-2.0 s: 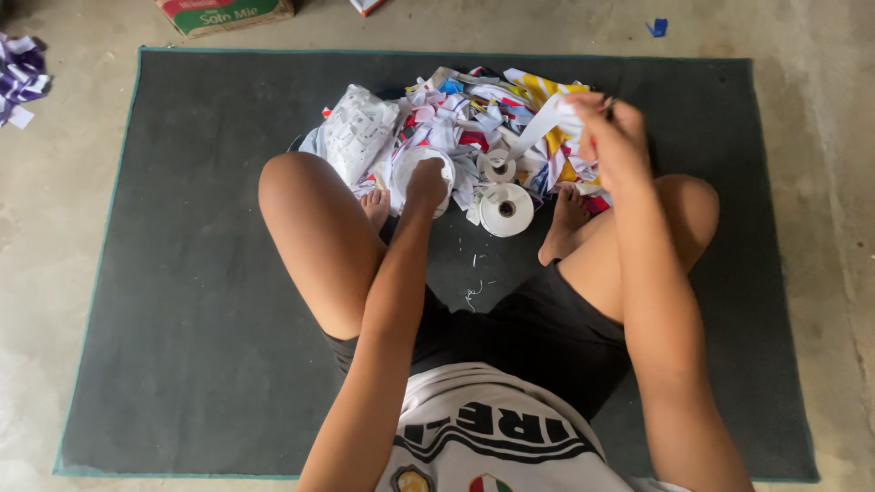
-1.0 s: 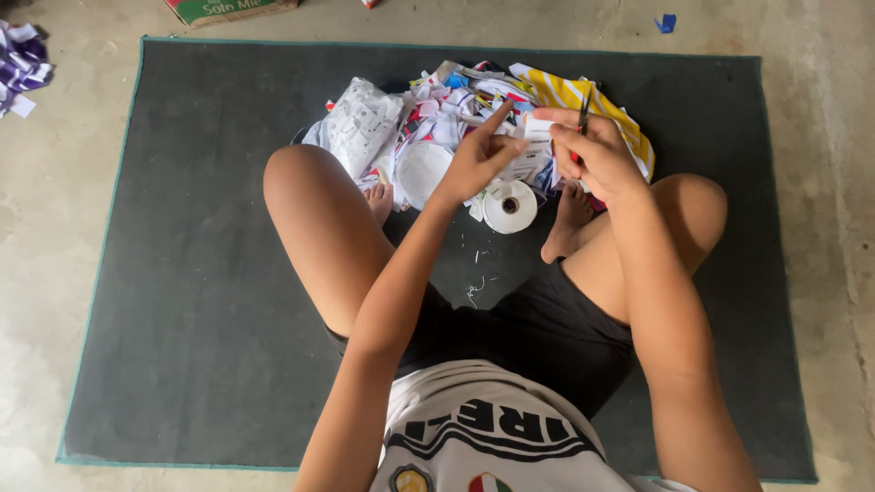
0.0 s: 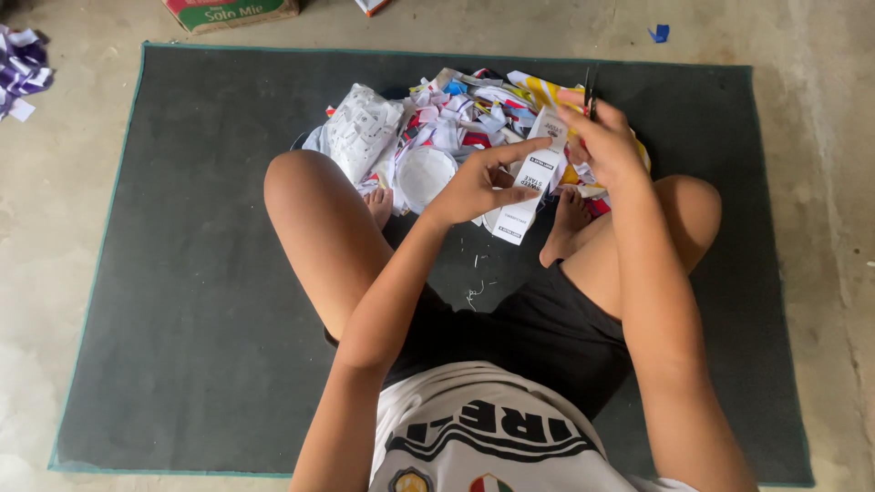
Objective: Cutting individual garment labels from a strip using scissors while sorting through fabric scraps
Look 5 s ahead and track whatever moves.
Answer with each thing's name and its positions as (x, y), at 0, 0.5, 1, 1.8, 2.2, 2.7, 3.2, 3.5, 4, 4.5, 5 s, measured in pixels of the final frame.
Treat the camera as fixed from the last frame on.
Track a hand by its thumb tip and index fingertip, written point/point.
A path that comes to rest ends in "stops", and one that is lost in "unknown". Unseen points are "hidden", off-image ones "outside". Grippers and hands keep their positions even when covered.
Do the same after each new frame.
red and black thread snips: (589, 98) (566, 139) (548, 148) (543, 151) stops
long white printed label strip: (547, 137) (520, 125) (523, 133) stops
left hand: (537, 196)/(551, 144) (519, 165)/(516, 109) (522, 168)/(520, 121) stops
right hand: (559, 110)/(559, 95) (540, 140)/(571, 152) (543, 152)/(562, 162) (541, 149)/(555, 163) stops

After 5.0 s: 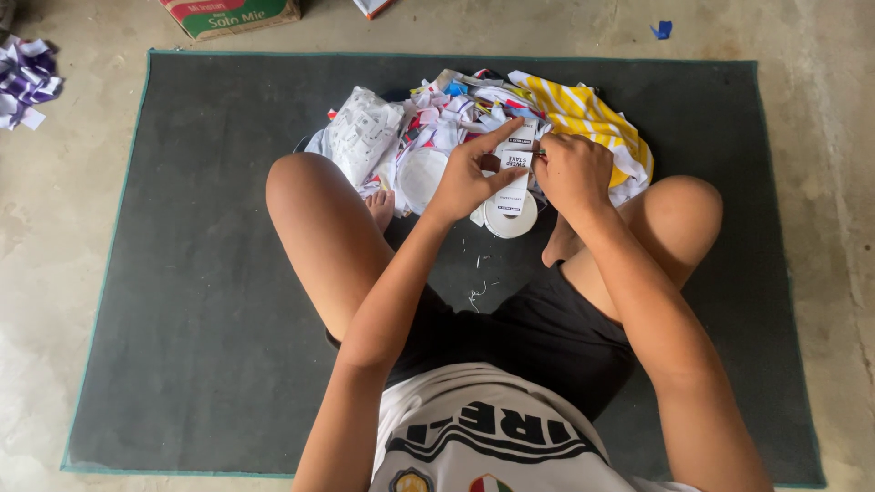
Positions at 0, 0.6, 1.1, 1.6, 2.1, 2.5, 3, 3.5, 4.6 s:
red and black thread snips: (537, 154) (538, 155) (541, 140) (584, 121) (644, 104) (630, 109) (592, 112) (608, 117) (553, 127)
long white printed label strip: (521, 137) (521, 136) (511, 128) (534, 138) (560, 120) (561, 128) (532, 140) (545, 143) (521, 159)
single white garment label: (513, 183) (513, 183) (504, 177) (508, 204) (475, 172) hidden hidden hidden hidden
left hand: (523, 169)/(521, 116) (524, 170)/(521, 117) (512, 166)/(507, 113) (521, 187)/(531, 148) (478, 183)/(483, 155) (439, 170)/(444, 168) (473, 138)/(464, 130) (527, 175)/(524, 102) (523, 182)/(517, 116)
right hand: (543, 152)/(552, 164) (543, 155)/(550, 160) (539, 143)/(552, 151) (547, 129)/(528, 107) (596, 97)/(585, 92) (584, 106)/(571, 102) (546, 116)/(534, 100) (564, 115)/(544, 95) (514, 128)/(508, 108)

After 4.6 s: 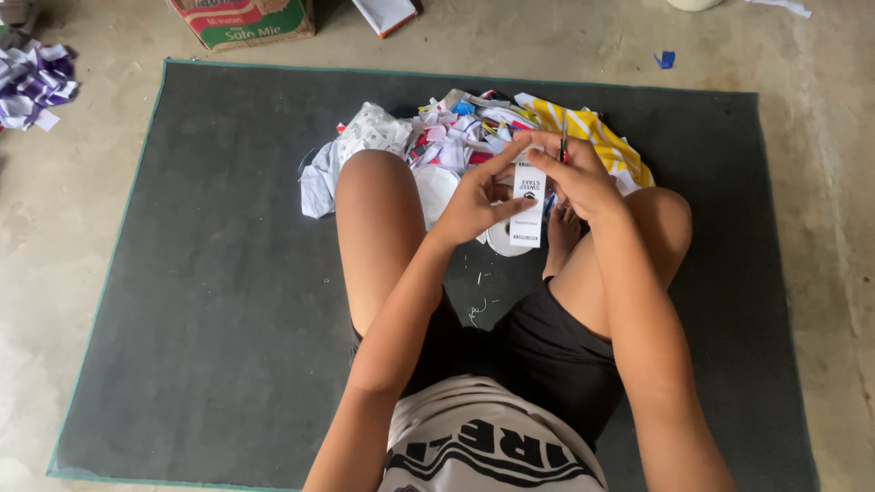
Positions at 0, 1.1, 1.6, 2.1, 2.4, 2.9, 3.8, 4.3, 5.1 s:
red and black thread snips: (562, 150) (543, 164) stops
long white printed label strip: (529, 180) (520, 156) stops
left hand: (530, 203)/(527, 138) (519, 183)/(520, 147) (520, 185)/(522, 146) (520, 185)/(524, 147) (523, 183)/(524, 149) stops
right hand: (524, 150)/(518, 130) (542, 168)/(558, 176) (545, 167)/(558, 181) (544, 169)/(557, 181) (544, 169)/(557, 180) (547, 167)/(560, 180) stops

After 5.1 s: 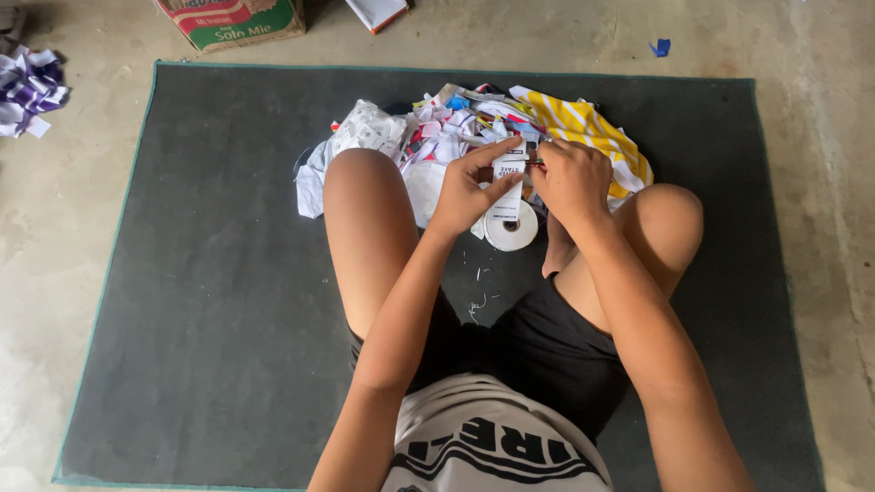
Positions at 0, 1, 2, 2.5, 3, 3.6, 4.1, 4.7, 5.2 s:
red and black thread snips: (535, 161) (535, 163) (533, 163) (531, 164) (565, 140) (607, 126) (611, 126) (592, 132) (579, 132)
long white printed label strip: (515, 150) (517, 149) (517, 148) (515, 149) (537, 157) (546, 131) (551, 134) (538, 143) (530, 160)
single white garment label: hidden hidden (507, 195) (506, 196) (505, 196) (496, 179) (442, 164) hidden hidden
left hand: (520, 177)/(519, 141) (522, 180)/(519, 139) (522, 180)/(518, 139) (521, 181)/(517, 138) (522, 183)/(516, 136) (501, 154)/(483, 120) (452, 162)/(446, 162) (497, 139)/(495, 127) (530, 205)/(510, 126)
right hand: (544, 159)/(556, 176) (544, 159)/(554, 174) (543, 162)/(549, 169) (539, 163)/(547, 167) (547, 136)/(534, 119) (586, 110)/(570, 106) (592, 109)/(574, 110) (571, 121)/(552, 111) (554, 132)/(534, 118)

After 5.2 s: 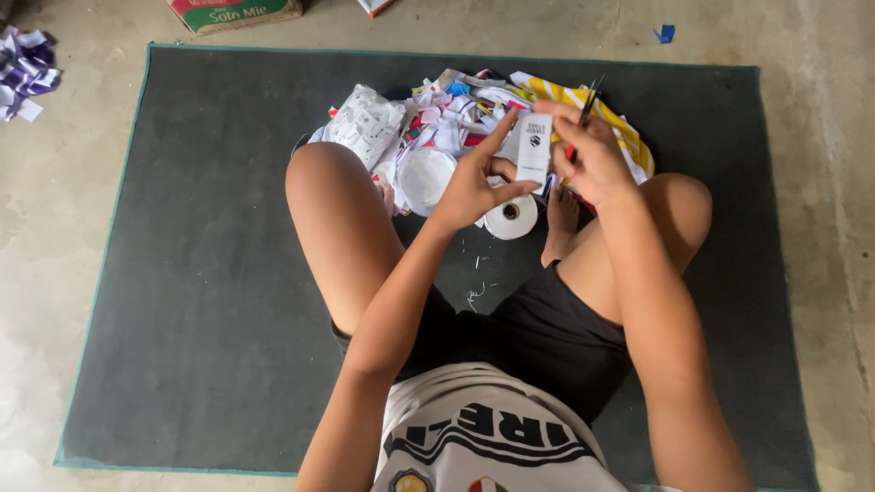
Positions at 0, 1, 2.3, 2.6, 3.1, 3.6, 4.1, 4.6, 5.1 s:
red and black thread snips: (584, 118) (647, 114) (541, 158) (526, 170) (523, 163) (548, 152) (564, 138) (554, 148) (558, 138)
long white printed label strip: (533, 146) (570, 157) (502, 143) (481, 130) (483, 143) (469, 134) (524, 153) (515, 169) (495, 173)
left hand: (533, 192)/(514, 111) (470, 230)/(485, 187) (522, 147)/(504, 151) (501, 139)/(470, 151) (480, 131)/(456, 154) (450, 121)/(406, 95) (509, 168)/(480, 110) (514, 178)/(524, 129) (491, 181)/(481, 191)
right hand: (559, 117)/(539, 103) (598, 127)/(597, 90) (520, 179)/(520, 130) (500, 188)/(499, 141) (533, 172)/(516, 133) (531, 165)/(528, 145) (534, 161)/(534, 134) (537, 170)/(531, 130) (540, 162)/(534, 151)

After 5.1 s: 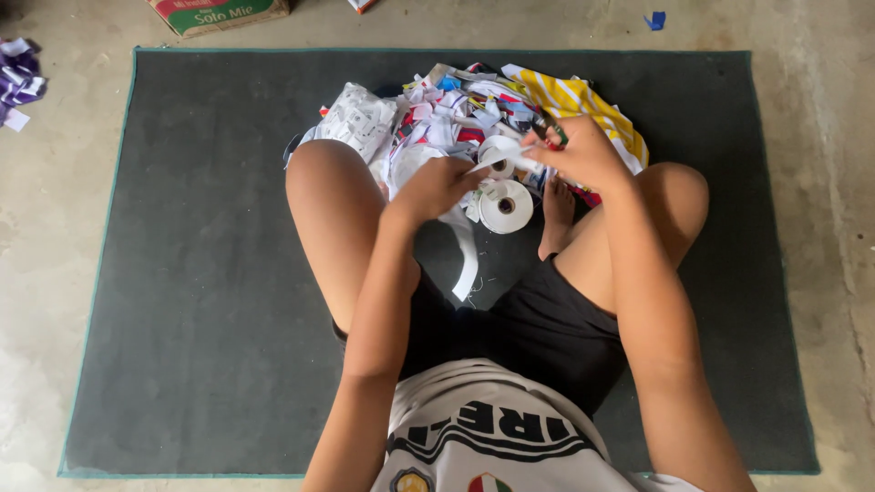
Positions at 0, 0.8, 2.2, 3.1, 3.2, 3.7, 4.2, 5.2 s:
red and black thread snips: (550, 130) (588, 148) (593, 101) (605, 106) (609, 125) (554, 178) (550, 141) (524, 128)
long white printed label strip: (487, 167) (555, 223) (493, 134) (521, 133) (519, 129) (519, 164) (497, 143) (460, 126)
left hand: (483, 175)/(473, 186) (530, 206)/(548, 181) (447, 166)/(466, 139) (502, 128)/(514, 111) (501, 129)/(506, 106) (513, 164)/(515, 166) (509, 160)/(511, 144) (436, 97)/(438, 74)
right hand: (532, 154)/(526, 143) (560, 190)/(558, 193) (548, 109)/(546, 108) (571, 85)/(567, 76) (588, 85)/(581, 75) (544, 122)/(542, 113) (519, 135)/(506, 146) (498, 145)/(514, 135)

